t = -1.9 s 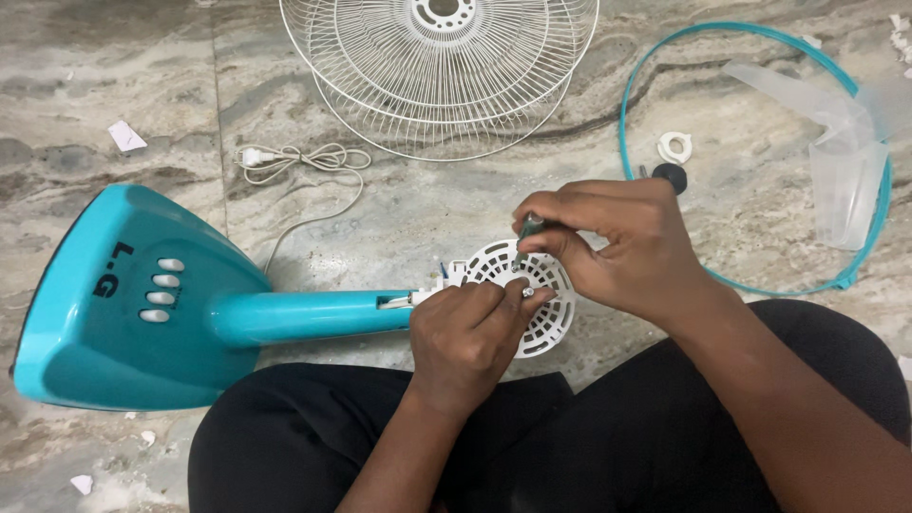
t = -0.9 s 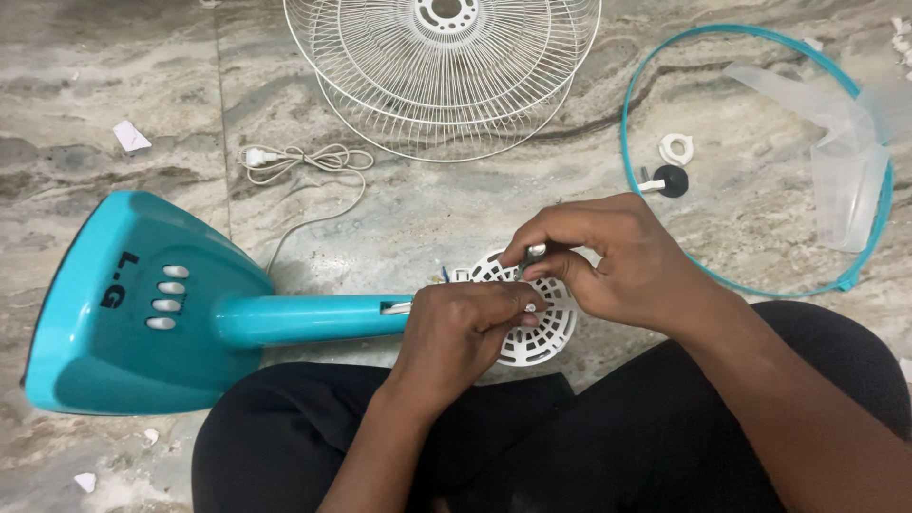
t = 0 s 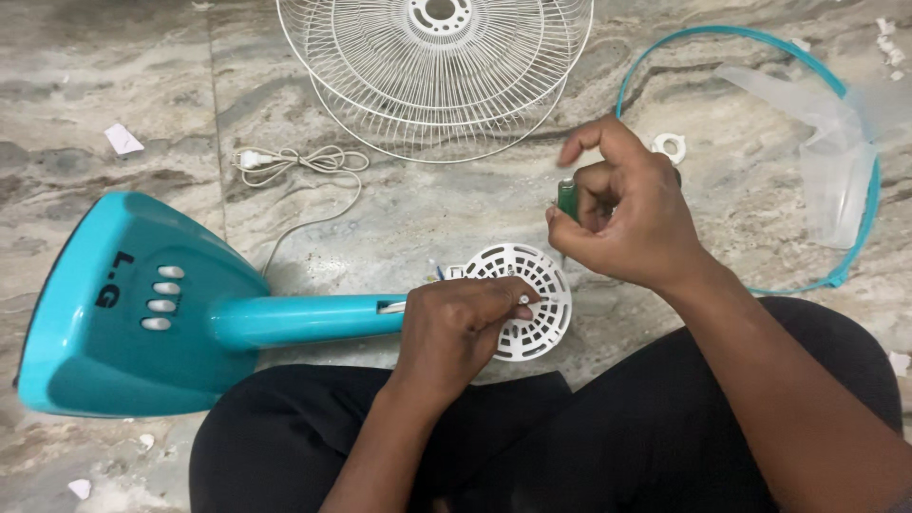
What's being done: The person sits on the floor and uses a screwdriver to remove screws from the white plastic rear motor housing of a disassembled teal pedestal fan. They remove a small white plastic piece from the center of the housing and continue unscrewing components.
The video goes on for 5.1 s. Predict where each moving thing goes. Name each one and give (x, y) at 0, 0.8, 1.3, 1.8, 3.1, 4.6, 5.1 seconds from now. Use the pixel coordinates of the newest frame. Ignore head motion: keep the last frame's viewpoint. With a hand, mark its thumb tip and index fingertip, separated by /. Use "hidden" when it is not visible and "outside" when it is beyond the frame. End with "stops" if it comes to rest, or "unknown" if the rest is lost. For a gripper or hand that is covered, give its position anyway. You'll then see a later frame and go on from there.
green-handled screwdriver: (567, 211) (613, 162) (594, 190) (580, 206) (611, 177) (572, 239) (547, 250)
left hand: (524, 307)/(531, 298) (476, 262)/(496, 245) (483, 262)/(492, 231) (485, 264)/(490, 227) (505, 334)/(461, 198) (518, 329)/(461, 189) (515, 330)/(467, 191)
right hand: (559, 211)/(574, 192) (585, 171)/(591, 163) (588, 218)/(593, 206) (589, 222)/(589, 209) (599, 199)/(599, 195) (533, 269)/(530, 253) (525, 283)/(526, 266)

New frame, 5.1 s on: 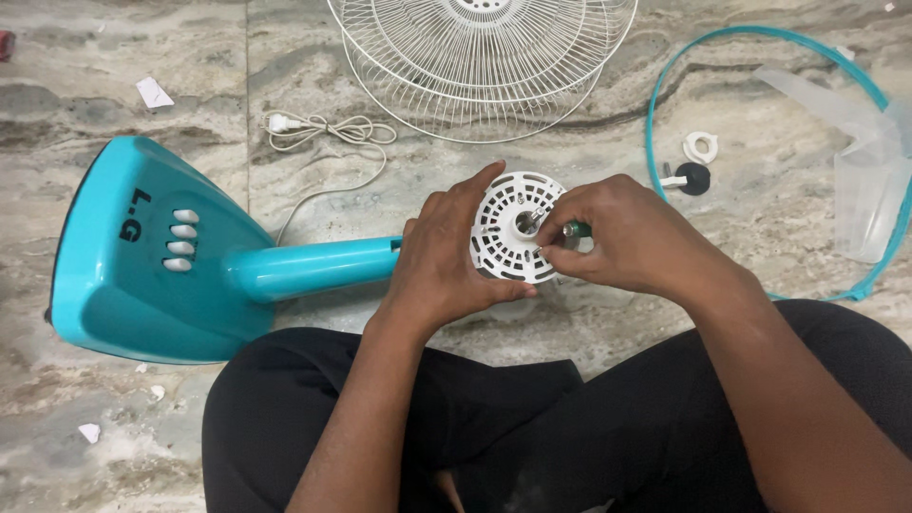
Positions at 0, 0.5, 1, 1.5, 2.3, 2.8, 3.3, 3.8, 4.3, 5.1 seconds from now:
green-handled screwdriver: (573, 231) (573, 233) (573, 234) (577, 238) (562, 258) (563, 259) (583, 251) (589, 246) (594, 211) (589, 210)
left hand: (534, 308)/(499, 165) (493, 284)/(465, 147) (486, 285)/(483, 162) (486, 290)/(489, 174) (511, 304)/(495, 178) (512, 304)/(496, 183) (510, 302)/(497, 183) (511, 305)/(500, 190) (536, 284)/(527, 258) (530, 278)/(528, 260)
right hand: (548, 262)/(550, 246) (555, 266)/(552, 248) (559, 266)/(558, 249) (558, 269)/(556, 253) (551, 275)/(542, 259) (546, 272)/(542, 261) (546, 267)/(543, 252) (552, 261)/(553, 249) (570, 230)/(571, 215) (565, 217)/(573, 201)

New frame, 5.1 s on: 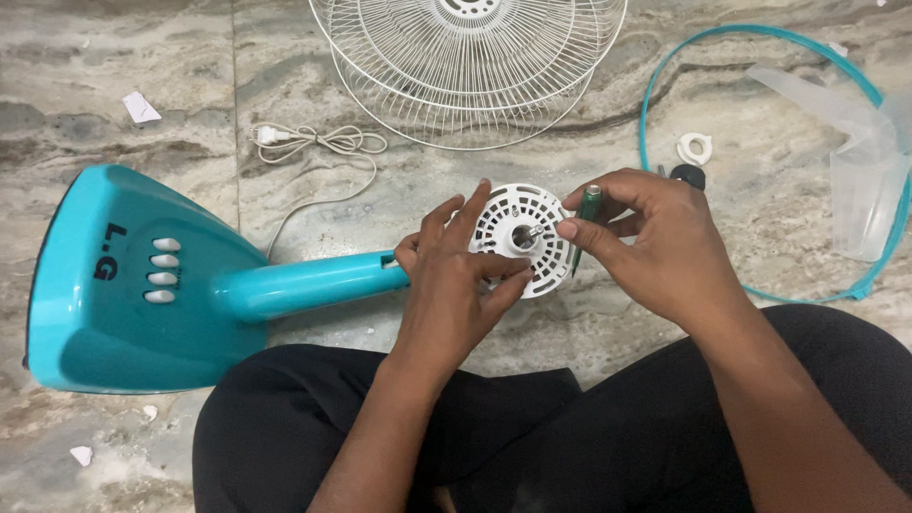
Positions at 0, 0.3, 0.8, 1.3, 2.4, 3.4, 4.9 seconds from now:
green-handled screwdriver: (584, 221) (582, 223) (581, 223) (588, 215) (609, 205) (562, 249) (548, 276)
left hand: (526, 290)/(523, 271) (526, 273)/(528, 260) (521, 268)/(525, 251) (518, 277)/(524, 262) (517, 287)/(526, 266) (516, 297)/(526, 263) (530, 238)/(527, 204)
right hand: (559, 229)/(568, 211) (557, 228)/(567, 210) (554, 232)/(565, 212) (564, 222)/(579, 205) (582, 205)/(584, 197) (531, 265)/(538, 253) (531, 274)/(531, 260)

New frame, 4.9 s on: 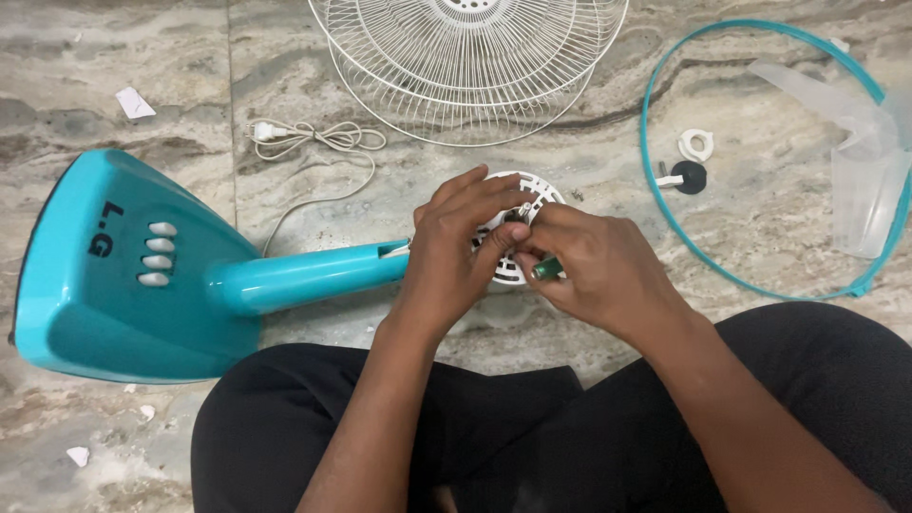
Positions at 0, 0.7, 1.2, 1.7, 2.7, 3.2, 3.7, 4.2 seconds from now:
teal fan body with white motor housing: (247, 286) (244, 285) (242, 284) (244, 279) (238, 284) (240, 284) (230, 276) (230, 284)
green-handled screwdriver: (547, 269) (562, 258) (555, 268) (606, 266) (633, 269) (622, 193) (601, 228) (588, 248)
left hand: (529, 231)/(527, 197) (527, 224)/(522, 212) (529, 225)/(526, 212) (520, 225)/(528, 214) (518, 220)/(531, 209) (507, 218)/(527, 215) stops
right hand: (530, 267)/(531, 253) (531, 269)/(526, 254) (527, 279)/(528, 260) (552, 284)/(542, 270) (584, 289)/(579, 273) (579, 177)/(574, 184) (572, 206)/(559, 213) (580, 207)/(577, 211)

